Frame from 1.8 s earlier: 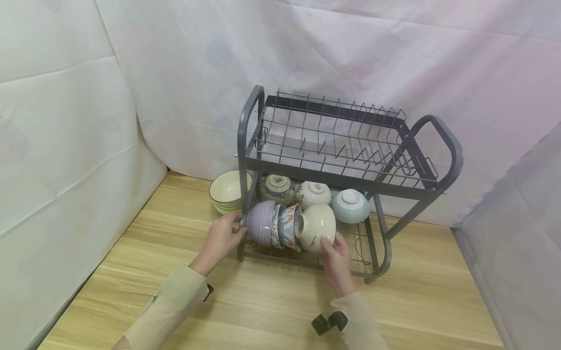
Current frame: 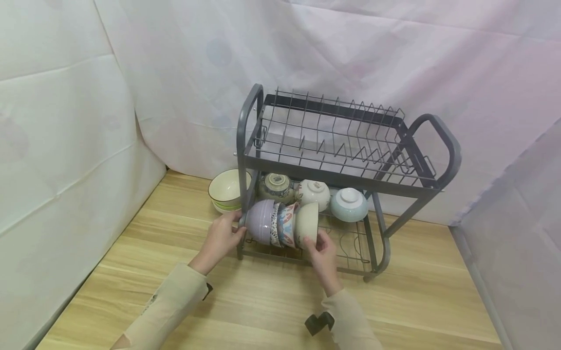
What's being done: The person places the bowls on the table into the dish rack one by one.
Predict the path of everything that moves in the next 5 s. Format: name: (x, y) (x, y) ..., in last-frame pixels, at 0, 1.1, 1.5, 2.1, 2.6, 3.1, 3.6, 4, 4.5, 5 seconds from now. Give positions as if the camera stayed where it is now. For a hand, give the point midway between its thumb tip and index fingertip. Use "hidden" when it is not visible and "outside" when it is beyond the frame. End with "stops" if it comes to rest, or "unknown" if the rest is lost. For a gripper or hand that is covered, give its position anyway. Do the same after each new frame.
dark-rimmed floral bowl: (229, 188) (229, 188) (229, 188) (229, 188) (229, 188) (229, 188) (228, 186) (228, 186) (225, 183) (211, 193)
left hand: (242, 223) (242, 223) (242, 223) (228, 205) (212, 183) (210, 198) (206, 186) (205, 180) (201, 177) (184, 181)
right hand: (307, 235) (441, 201) (423, 197) stops

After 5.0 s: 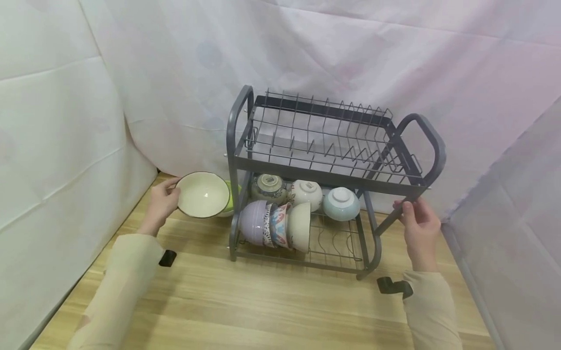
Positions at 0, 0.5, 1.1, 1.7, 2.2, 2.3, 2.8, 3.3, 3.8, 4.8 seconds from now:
dark-rimmed floral bowl: (202, 194) (195, 223) (213, 259) (251, 279) (268, 283) (269, 284) (273, 287) (276, 286) (309, 255) (332, 234)
left hand: (176, 183) (171, 203) (197, 233) (241, 249) (260, 252) (262, 252) (268, 252) (271, 249) (243, 228) (234, 226)
right hand: (408, 196) (407, 196) (408, 196) (411, 202) (300, 293) (286, 313) (282, 324) (284, 322) (314, 293) (344, 236)

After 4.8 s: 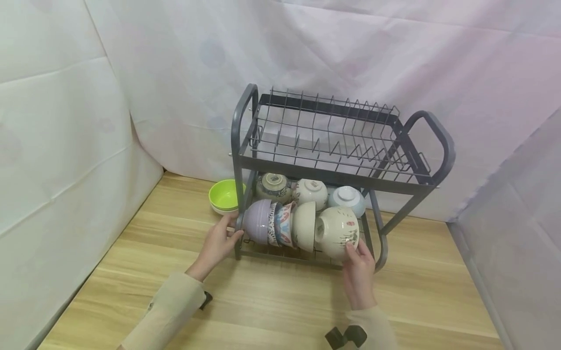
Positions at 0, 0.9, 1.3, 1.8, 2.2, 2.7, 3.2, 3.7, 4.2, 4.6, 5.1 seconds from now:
dark-rimmed floral bowl: (337, 233) (325, 229) stops
left hand: (239, 225) (239, 225) (239, 225) (239, 226) (239, 225) (239, 225) (238, 226) (239, 225) (224, 209) (208, 191) (209, 197)
right hand: (350, 236) (330, 235) (324, 236) (324, 237) (354, 233) (444, 213) (423, 195) stops

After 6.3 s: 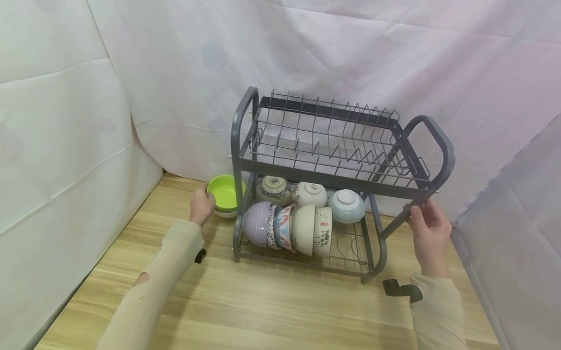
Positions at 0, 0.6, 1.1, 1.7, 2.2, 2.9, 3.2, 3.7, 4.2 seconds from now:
lime green bowl: (224, 192) (209, 196) (197, 222) (211, 265) (239, 273) (265, 280) (272, 281) (275, 285) (277, 290)
left hand: (206, 187) (187, 190) (174, 211) (194, 246) (224, 253) (255, 256) (264, 257) (268, 258) (270, 262)
right hand: (417, 200) (416, 200) (416, 202) (416, 203) (415, 203) (413, 213) (350, 255) (284, 318) (287, 323)

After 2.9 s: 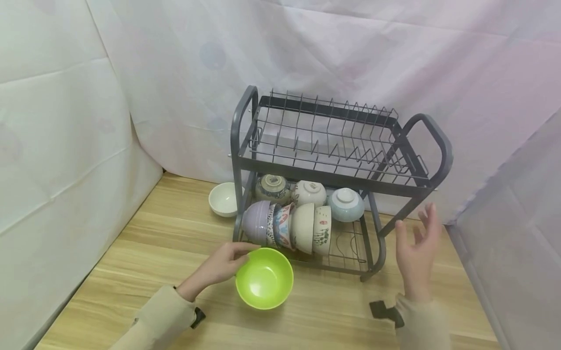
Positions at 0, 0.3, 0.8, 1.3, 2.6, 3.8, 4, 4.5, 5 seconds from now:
lime green bowl: (265, 278) (272, 279) (275, 283) (277, 288) (341, 250) (344, 235) stops
left hand: (254, 254) (264, 255) (268, 257) (270, 260) (240, 223) (237, 226) stops
right hand: (412, 211) (349, 253) (284, 316) (287, 320) (348, 284) (352, 245) (349, 245) stops

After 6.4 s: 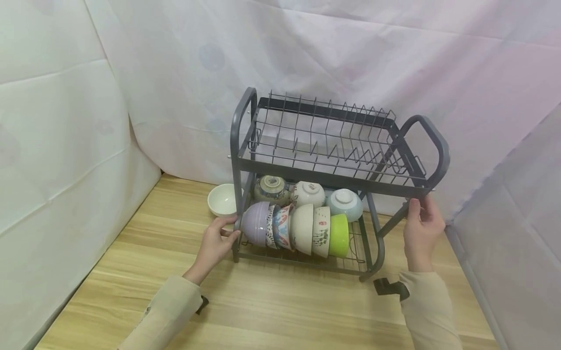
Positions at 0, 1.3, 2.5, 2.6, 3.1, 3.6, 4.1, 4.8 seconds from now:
small white bowl: (224, 200) (224, 201) (224, 200) (223, 200) (218, 203) (206, 224) (203, 248) (228, 284)
left hand: (236, 228) (204, 201) (206, 203) (206, 203) (196, 204) (181, 217) (181, 235) (213, 261)

